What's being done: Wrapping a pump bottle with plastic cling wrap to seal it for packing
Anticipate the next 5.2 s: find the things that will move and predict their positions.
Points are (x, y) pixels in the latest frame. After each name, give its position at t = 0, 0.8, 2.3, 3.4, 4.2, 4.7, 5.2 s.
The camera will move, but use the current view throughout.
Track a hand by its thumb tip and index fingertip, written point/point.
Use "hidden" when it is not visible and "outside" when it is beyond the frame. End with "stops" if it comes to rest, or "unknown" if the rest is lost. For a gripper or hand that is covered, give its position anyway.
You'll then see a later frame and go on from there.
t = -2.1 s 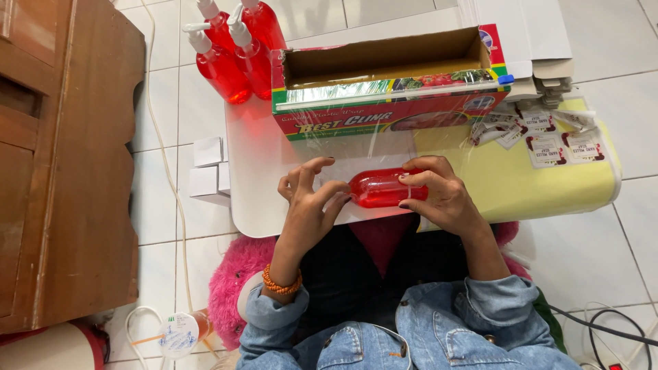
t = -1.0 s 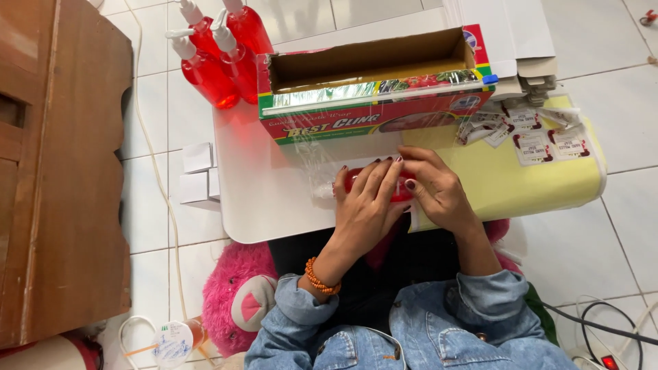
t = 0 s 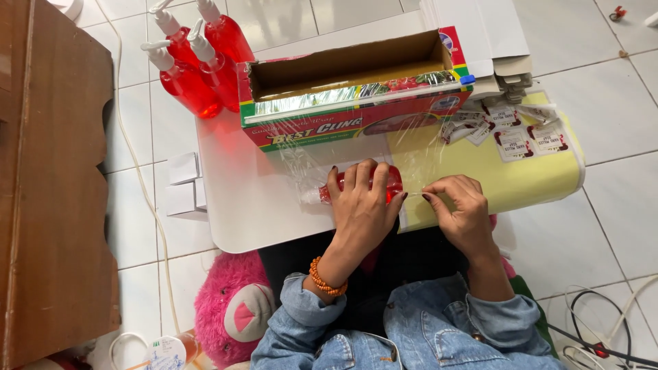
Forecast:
red pump bottle: (357, 186) (358, 189) (359, 188) (360, 185) (361, 184) (365, 186) (364, 171)
left hand: (403, 194)/(385, 166) (407, 186)/(390, 170) (403, 199)/(388, 165) (312, 209)/(280, 204) (324, 215)/(284, 185) (358, 213)/(329, 167) (365, 193)/(358, 169)
right hand: (422, 193)/(424, 193) (426, 169)/(426, 168) (446, 160)/(443, 158) (385, 200)/(395, 162) (382, 197)/(398, 163) (391, 208)/(401, 159) (395, 181)/(401, 147)

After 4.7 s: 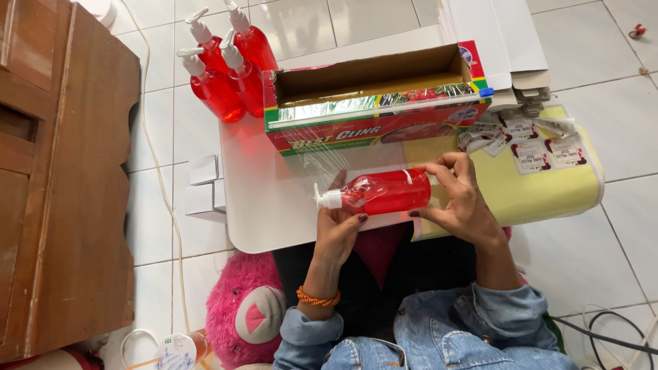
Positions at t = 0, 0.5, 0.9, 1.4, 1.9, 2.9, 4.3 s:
red pump bottle: (380, 192) (380, 178) (373, 171) (370, 165) (373, 161) (374, 143) (374, 180)
sheet of clear cling film: (375, 164) (376, 156) (376, 153) (374, 150) (375, 148) (376, 135) (376, 164)
left hand: (372, 218)/(345, 173) (379, 200)/(372, 176) (365, 186)/(362, 169) (358, 172)/(363, 162) (366, 172)/(367, 160) (355, 149)/(356, 137) (363, 202)/(360, 178)
right hand: (405, 214)/(416, 168) (410, 189)/(416, 155) (440, 170)/(465, 140) (425, 185)/(442, 147) (406, 167)/(440, 122) (418, 154)/(414, 124) (422, 185)/(419, 158)

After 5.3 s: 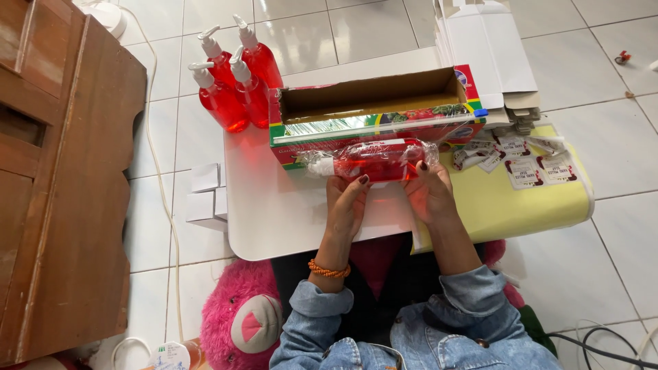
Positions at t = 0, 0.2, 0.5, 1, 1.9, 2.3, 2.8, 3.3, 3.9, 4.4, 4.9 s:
red pump bottle: (375, 161) (375, 159) (377, 156) (380, 138) (381, 214) (378, 204) (377, 187) (379, 179) (378, 178) (387, 175) (379, 177)
sheet of clear cling film: (376, 152) (375, 150) (377, 147) (380, 131) (376, 198) (375, 192) (375, 179) (377, 171) (375, 171) (400, 169) (382, 171)
left hand: (363, 184)/(356, 172) (364, 174)/(361, 160) (365, 176)/(360, 164) (367, 158)/(358, 143) (377, 225)/(368, 215) (373, 218)/(356, 181) (377, 201)/(367, 180) (377, 195)/(369, 174) (379, 192)/(369, 172) (376, 188)/(369, 171) (359, 186)/(363, 172)
right hand: (423, 167)/(413, 153) (426, 175)/(414, 157) (416, 169)/(409, 146) (423, 154)/(417, 126) (418, 226)/(412, 186) (417, 211)/(408, 192) (438, 185)/(441, 173) (497, 152)/(487, 109) (453, 150)/(424, 123) (357, 159)/(324, 139) (301, 173)/(274, 136)

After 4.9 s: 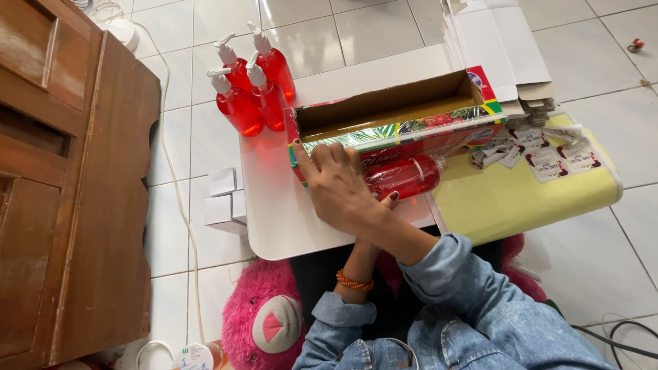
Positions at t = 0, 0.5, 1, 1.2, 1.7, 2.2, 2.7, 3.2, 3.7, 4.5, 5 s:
red pump bottle: (396, 180) (397, 189) (398, 200) (392, 203) (364, 249) (343, 264) (346, 270) (344, 252) (377, 225) (380, 214) (380, 216)
sheet of clear cling film: (399, 174) (394, 182) (402, 186) (398, 187) (367, 229) (341, 245) (344, 253) (335, 239) (367, 212) (376, 207) (381, 209)
left hand: (376, 189)/(379, 174) (401, 205)/(384, 182) (391, 214)/(383, 190) (380, 214)/(375, 189) (352, 269)/(352, 220) (335, 288)/(327, 236) (339, 297)/(329, 241) (344, 278)/(321, 231) (396, 256)/(364, 204) (347, 214)/(345, 210) (357, 235)/(321, 225)
right hand: (318, 178)/(291, 142) (452, 168)/(478, 131) (466, 162)/(456, 148) (467, 169)/(455, 155) (485, 195)/(451, 176) (438, 172)/(429, 141) (423, 166)/(388, 158) (432, 167)/(386, 165) (415, 223)/(402, 208) (404, 234)/(405, 200) (407, 212)/(407, 189)

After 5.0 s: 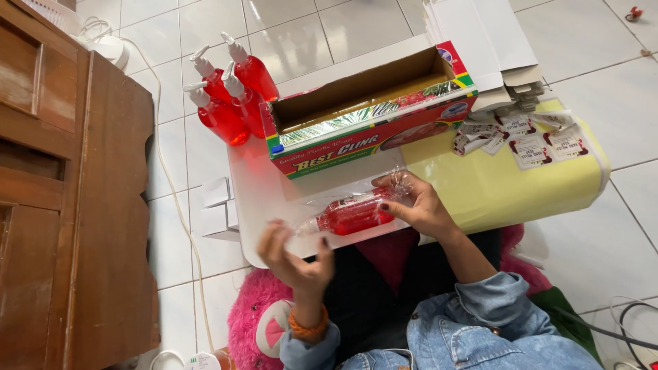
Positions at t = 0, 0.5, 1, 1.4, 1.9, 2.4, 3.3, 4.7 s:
left hand: (327, 233)/(290, 226) (379, 223)/(351, 174) (376, 214)/(371, 182) (375, 177)/(372, 182) (377, 176)/(377, 173) (374, 176)/(374, 175) (374, 173)/(374, 171) (395, 178)/(398, 174)
right hand: (380, 206)/(379, 184) (384, 194)/(385, 190) (396, 190)/(395, 184) (416, 178)/(421, 159) (393, 185)/(391, 179) (392, 181)/(389, 177) (421, 190)/(418, 198) (410, 184)/(411, 175)

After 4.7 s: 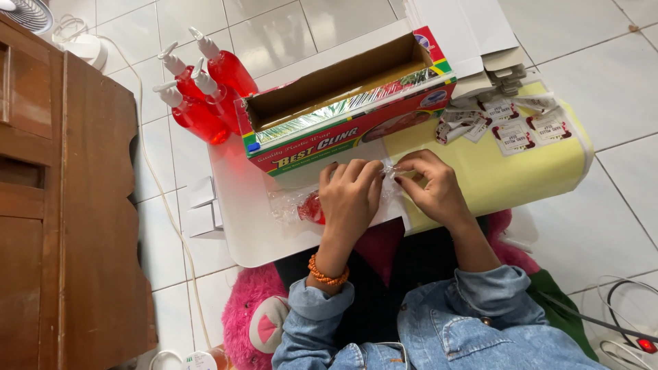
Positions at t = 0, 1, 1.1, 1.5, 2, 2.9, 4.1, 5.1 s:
left hand: (379, 173)/(381, 168) (371, 175)/(371, 174) (370, 176)/(370, 174) (370, 176)/(371, 174) (362, 169)/(367, 168) (354, 169)/(365, 169) (346, 180)/(358, 171) (336, 182)/(348, 178)
right hand: (396, 177)/(397, 168) (365, 239)/(368, 243) (371, 239)/(377, 241) (373, 205)/(385, 207) (352, 229)/(361, 234) (379, 206)/(384, 210) (359, 209)/(363, 216) (348, 193)/(363, 198)

